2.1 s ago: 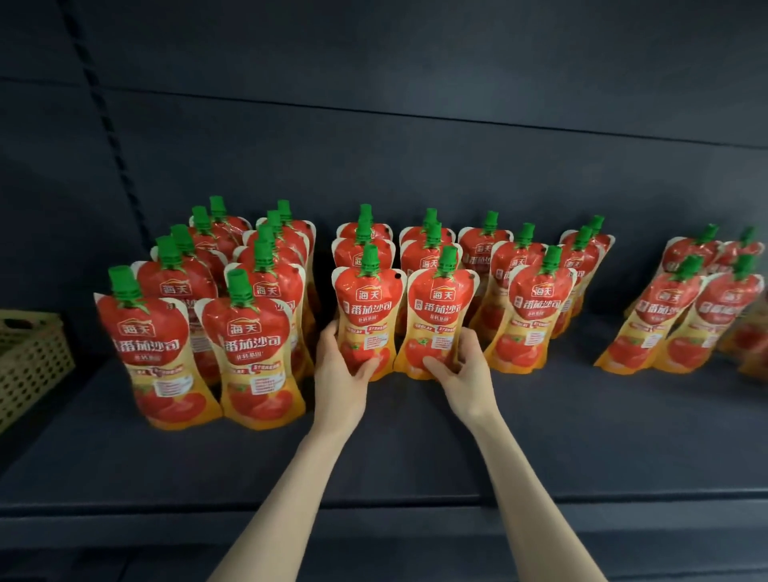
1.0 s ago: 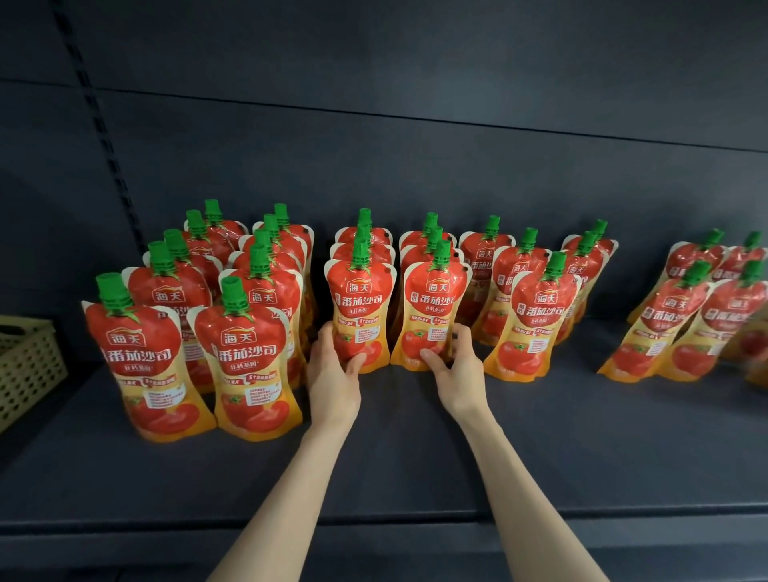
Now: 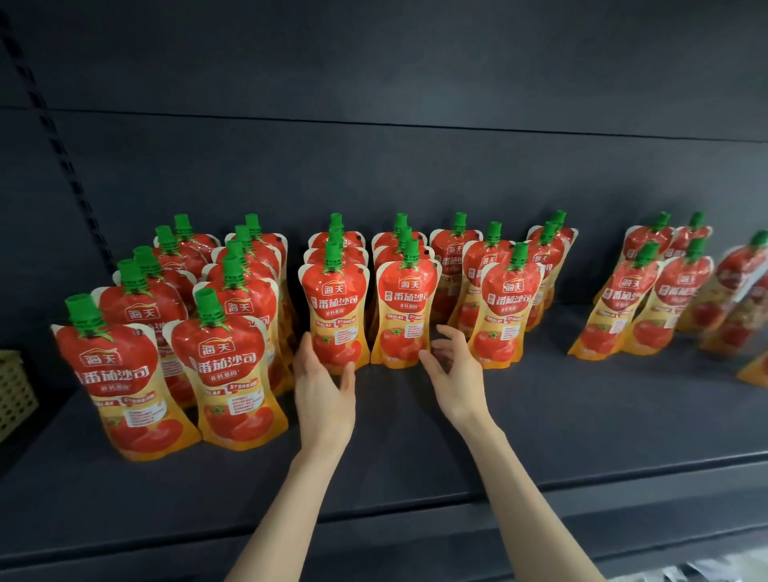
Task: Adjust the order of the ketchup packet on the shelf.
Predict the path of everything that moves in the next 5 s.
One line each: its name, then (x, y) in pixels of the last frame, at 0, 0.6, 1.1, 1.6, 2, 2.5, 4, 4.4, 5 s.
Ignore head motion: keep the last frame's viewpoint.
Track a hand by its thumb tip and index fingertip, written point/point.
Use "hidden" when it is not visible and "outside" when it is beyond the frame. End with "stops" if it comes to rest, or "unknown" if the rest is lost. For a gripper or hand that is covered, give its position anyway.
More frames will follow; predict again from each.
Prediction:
red ketchup pouch with green cap: (505, 312) (505, 308) (494, 304) (498, 320) (423, 346) (353, 357) (337, 337) (337, 336) (333, 317)
red ketchup pouch with green cap: (542, 264) (542, 264) (533, 278) (554, 294) (494, 329) (425, 352) (412, 332) (414, 333) (411, 314)
left hand: (349, 360)/(308, 330) (518, 326)/(477, 300) (506, 323)/(482, 312) (511, 339)/(484, 325) (435, 369)/(411, 350) (367, 387)/(340, 360) (338, 369)/(307, 336) (338, 372)/(309, 337) (412, 381)/(402, 361)
right hand: (423, 349)/(436, 325) (542, 300)/(544, 290) (530, 293)/(551, 272) (543, 304)/(554, 292) (486, 339)/(494, 328) (416, 372)/(428, 346) (412, 361)/(421, 341) (415, 362)/(424, 343) (495, 358)/(493, 347)

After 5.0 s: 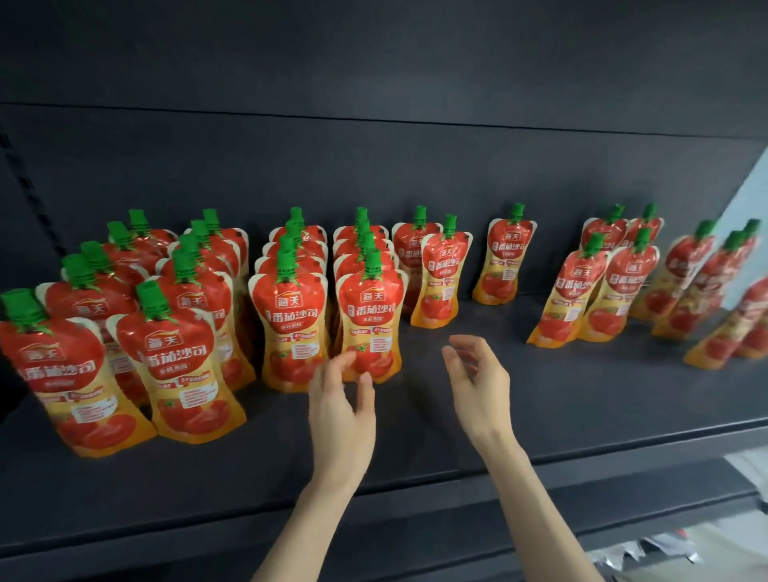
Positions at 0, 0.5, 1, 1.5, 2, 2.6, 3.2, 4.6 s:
red ketchup pouch with green cap: (442, 277) (439, 274) (454, 288) (439, 344) (300, 383) (298, 366) (292, 364) (293, 371)
red ketchup pouch with green cap: (569, 296) (569, 296) (568, 299) (512, 330) (390, 369) (375, 357) (375, 351) (373, 351)
left hand: (367, 371)/(357, 351) (464, 301)/(408, 285) (474, 300)/(449, 293) (459, 361)/(432, 344) (309, 410)/(298, 386) (306, 403)/(272, 368) (298, 404)/(259, 370) (299, 419)/(275, 395)
right hand: (449, 346)/(447, 336) (563, 311)/(593, 293) (555, 307)/(570, 304) (505, 339)/(513, 330) (376, 379)/(393, 372) (362, 391)/(382, 361) (362, 391)/(387, 357) (389, 394)/(405, 361)

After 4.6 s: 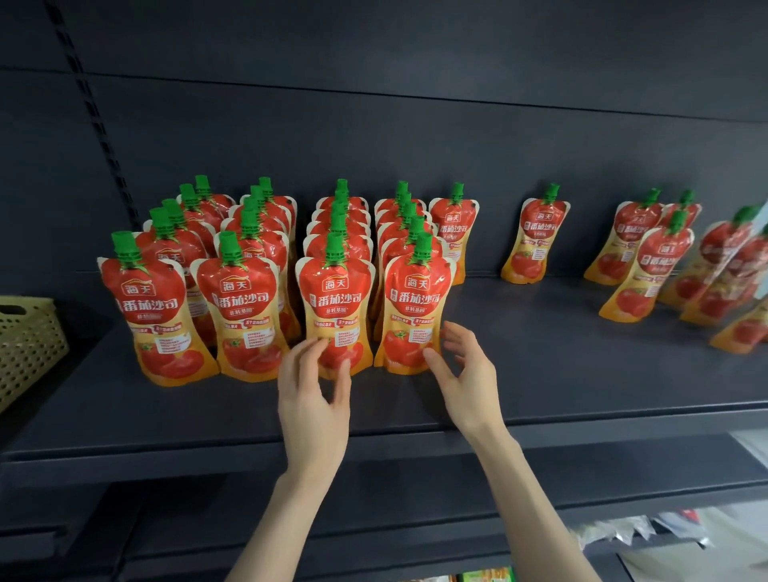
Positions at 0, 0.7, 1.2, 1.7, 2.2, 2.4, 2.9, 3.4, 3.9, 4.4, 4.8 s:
red ketchup pouch with green cap: (452, 234) (452, 234) (454, 235) (463, 240) (461, 242) (461, 242) (461, 242) (461, 241) (468, 226) stops
red ketchup pouch with green cap: (535, 240) (535, 240) (537, 235) (517, 243) (514, 244) (514, 244) (514, 243) (514, 243) (525, 226) stops
red ketchup pouch with green cap: (648, 272) (648, 272) (648, 272) (648, 272) (648, 272) (648, 272) (648, 272) (648, 272) (648, 272) (648, 272) (678, 295)
red ketchup pouch with green cap: (746, 330) (746, 330) (746, 330) (746, 330) (746, 330) (746, 330) (746, 330) (746, 330) (746, 330) (746, 330) outside
left hand: (347, 362)/(326, 340) (500, 281)/(479, 267) (468, 253)/(427, 241) (471, 254)/(445, 245) (465, 259)/(442, 245) (465, 260)/(441, 246) (464, 260)/(439, 245) (464, 261)/(440, 246) (505, 267)/(492, 250) (660, 283)/(604, 262) (687, 309)/(668, 303)
right hand: (425, 348)/(440, 321) (547, 266)/(541, 265) (527, 249)/(550, 234) (510, 255)/(517, 247) (504, 265)/(513, 252) (505, 265)/(513, 252) (504, 264)/(512, 250) (505, 265)/(513, 252) (551, 264)/(551, 251) (754, 298)/(755, 292) outside

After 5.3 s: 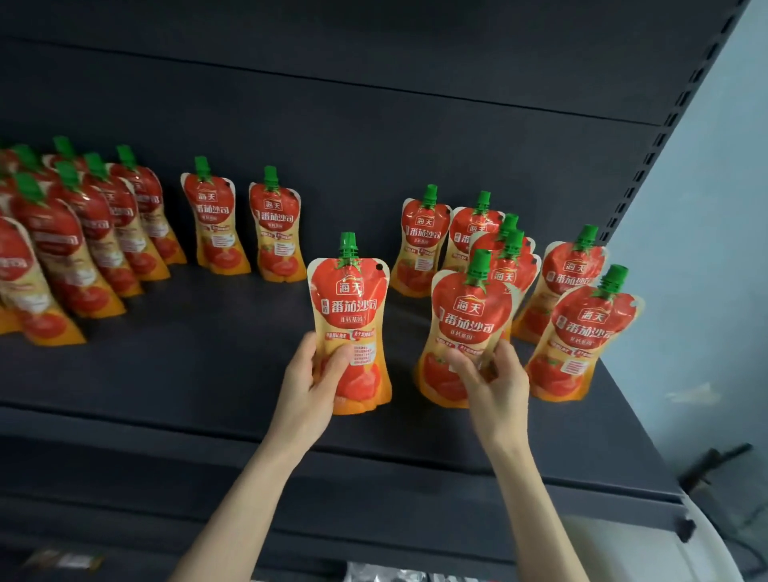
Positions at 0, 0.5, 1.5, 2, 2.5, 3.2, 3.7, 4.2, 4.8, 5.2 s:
red ketchup pouch with green cap: (350, 332) (193, 295) (194, 243) (199, 238) stops
red ketchup pouch with green cap: (464, 336) (285, 293) (258, 252) (261, 245) (260, 245) (257, 244) (253, 242) (255, 223) stops
red ketchup pouch with green cap: (510, 271) (510, 271) (510, 271) (510, 271) (510, 271) (510, 271) (510, 271) (510, 271) (510, 271) (491, 301)
red ketchup pouch with green cap: (580, 340) (580, 340) (580, 340) (580, 340) (580, 340) (580, 340) (580, 340) (580, 340) (580, 340) (564, 345)
left hand: (349, 345)/(348, 334) (195, 301)/(197, 287) (202, 271)/(181, 243) (202, 264)/(183, 241) (204, 265)/(186, 246) (202, 266)/(185, 245) (202, 266)/(184, 246) (208, 282)/(207, 263) (469, 334)/(454, 303) (504, 316)/(482, 305)
right hand: (449, 349)/(465, 350) (269, 301)/(278, 296) (246, 278)/(266, 258) (252, 273)/(277, 258) (253, 273)/(277, 260) (256, 274)/(278, 261) (256, 275)/(278, 262) (278, 285)/(286, 274) (532, 362)/(527, 354) (565, 360)/(598, 340)

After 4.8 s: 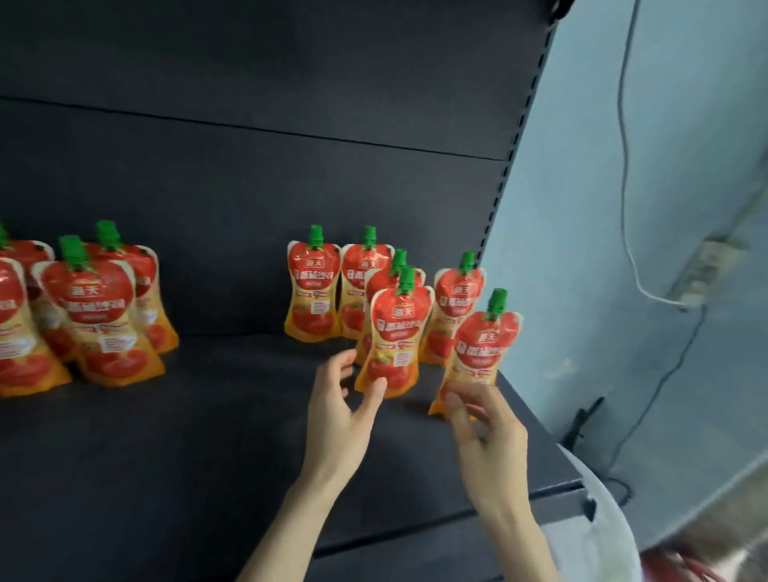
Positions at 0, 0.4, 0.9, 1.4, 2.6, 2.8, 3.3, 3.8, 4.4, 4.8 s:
red ketchup pouch with green cap: (396, 337) (396, 336) (344, 370) (4, 452) outside outside outside outside outside outside
red ketchup pouch with green cap: (476, 359) (477, 362) (422, 370) (154, 418) (71, 349) (69, 350) (72, 350) (64, 351) (58, 351) (55, 323)
left hand: (383, 380)/(362, 349) (412, 350)/(389, 342) (353, 382)/(344, 368) outside/(18, 448) outside outside outside outside outside (39, 406)/(37, 389)
right hand: (448, 395)/(442, 389) (474, 382)/(496, 356) (416, 389)/(420, 384) (148, 438)/(163, 429) (53, 394)/(97, 357) (55, 395)/(97, 361) (55, 394)/(104, 358) (54, 393)/(98, 360) (61, 401)/(113, 359) (174, 389)/(181, 374)

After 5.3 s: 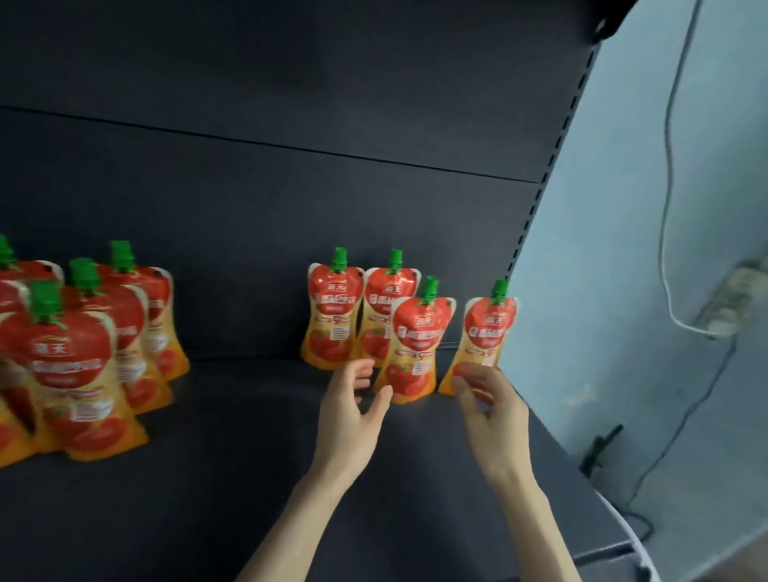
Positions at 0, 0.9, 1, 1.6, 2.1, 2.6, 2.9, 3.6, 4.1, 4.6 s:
red ketchup pouch with green cap: (414, 346) (368, 376) (327, 398) outside outside outside outside outside stops
red ketchup pouch with green cap: (482, 340) (448, 371) (416, 389) outside (14, 461) (37, 441) (49, 432) (58, 423) stops
left hand: (390, 386)/(377, 358) (367, 393)/(363, 380) (327, 415)/(324, 404) outside outside outside outside outside outside outside
right hand: (456, 377)/(452, 371) (443, 386)/(439, 376) (416, 402)/(408, 389) outside outside/(4, 471) outside/(37, 456) outside/(56, 444) (18, 485)/(66, 443) (19, 485)/(75, 441) (21, 485)/(66, 448)

